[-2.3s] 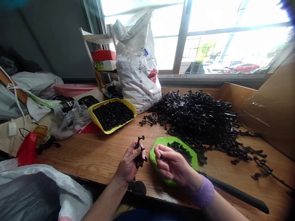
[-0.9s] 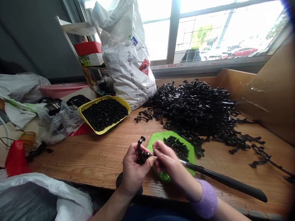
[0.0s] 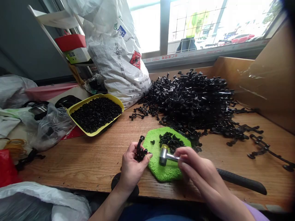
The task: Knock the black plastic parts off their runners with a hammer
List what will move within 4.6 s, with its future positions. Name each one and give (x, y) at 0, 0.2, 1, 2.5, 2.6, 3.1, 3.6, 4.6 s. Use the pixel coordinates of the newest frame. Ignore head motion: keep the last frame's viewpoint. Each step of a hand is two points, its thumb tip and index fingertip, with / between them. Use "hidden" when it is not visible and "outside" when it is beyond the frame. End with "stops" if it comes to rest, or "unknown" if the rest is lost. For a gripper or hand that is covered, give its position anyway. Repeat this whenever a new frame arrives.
black-handled hammer with yellow tip: (207, 171) (202, 166) (201, 167) (202, 167) (202, 167) (202, 167) (201, 167) (194, 162)
black plastic runner: (140, 150) (142, 151) (140, 152) (146, 165) (146, 166) (146, 164) stops
left hand: (151, 154)/(144, 151) (152, 154)/(146, 150) (144, 148)/(145, 149) (149, 153)/(147, 155) (150, 154)/(149, 156) stops
right hand: (183, 164)/(176, 161) (207, 170)/(198, 162) (201, 173)/(196, 161) (198, 172)/(194, 161) (198, 173)/(194, 161) (198, 172)/(194, 161) (199, 173)/(194, 162) (196, 164)/(189, 163)

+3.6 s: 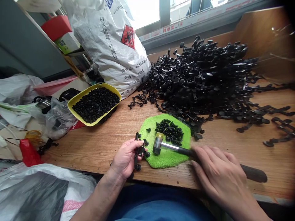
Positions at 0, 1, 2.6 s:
black-handled hammer with yellow tip: (198, 155) (188, 151) (183, 149)
right hand: (195, 161)/(191, 150) (189, 153)/(183, 152) (185, 145)/(191, 156)

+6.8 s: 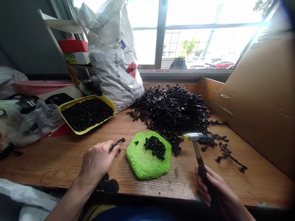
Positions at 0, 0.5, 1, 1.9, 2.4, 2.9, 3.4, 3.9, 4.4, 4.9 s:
black-handled hammer with yellow tip: (201, 166) (203, 162) (203, 163) (203, 162) (204, 163) (204, 163) (202, 163) (198, 163) (198, 163) (187, 159)
black plastic runner: (115, 145) (113, 147) (113, 147) (113, 147) (113, 147) (113, 147) (114, 146) (126, 144) stops
left hand: (121, 145)/(118, 141) (159, 161)/(160, 139) (147, 174)/(150, 147) (134, 148)/(143, 145) (138, 139)/(141, 140) (141, 153)/(141, 156) (116, 148)/(115, 148) (131, 142)/(130, 142) (134, 142)/(132, 143) (133, 142)/(129, 144)
right hand: (206, 173)/(199, 174) (207, 172)/(199, 174) (207, 172)/(200, 174) (207, 173)/(199, 173) (207, 172)/(199, 172) (205, 170)/(199, 174) (203, 171)/(199, 174) (200, 170)/(197, 174) (201, 172)/(196, 173) (189, 166)/(182, 164)

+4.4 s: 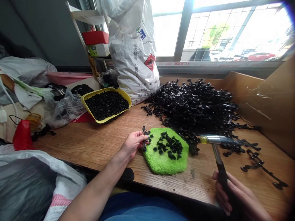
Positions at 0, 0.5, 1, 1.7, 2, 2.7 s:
black-handled hammer with yellow tip: (221, 168) (210, 162) (184, 148) (177, 151) (192, 147) (197, 155)
right hand: (224, 178)/(217, 178) (213, 169)/(203, 166) (185, 153)/(186, 160) (179, 153)/(183, 162) (195, 152)/(200, 163) (202, 160)/(199, 164)

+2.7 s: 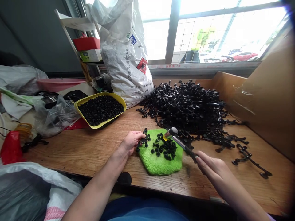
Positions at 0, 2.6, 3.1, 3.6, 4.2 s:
black-handled hammer with yellow tip: (191, 153) hidden (218, 159) (220, 158) (220, 158)
left hand: (147, 136)/(145, 138) (149, 115)/(148, 108) (139, 119)/(140, 116) (143, 120)/(142, 121) (143, 113)/(143, 114)

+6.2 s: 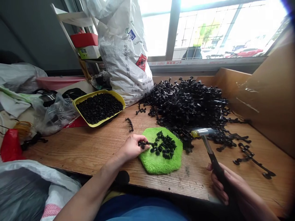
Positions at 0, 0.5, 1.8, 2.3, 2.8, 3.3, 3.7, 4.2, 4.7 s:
black-handled hammer with yellow tip: (214, 158) (213, 158) (204, 157) (182, 148) (179, 149) (196, 157) (194, 165) (190, 159) (187, 156)
black plastic runner: (145, 144) (134, 134) (142, 142) (142, 141) (142, 142) (141, 146) (146, 154) stops
left hand: (149, 145)/(147, 144) (137, 135)/(140, 134) (146, 139)/(144, 137) (147, 138)/(142, 138) (147, 139)/(142, 137) (144, 143)/(143, 142) (152, 147)/(148, 149) stops

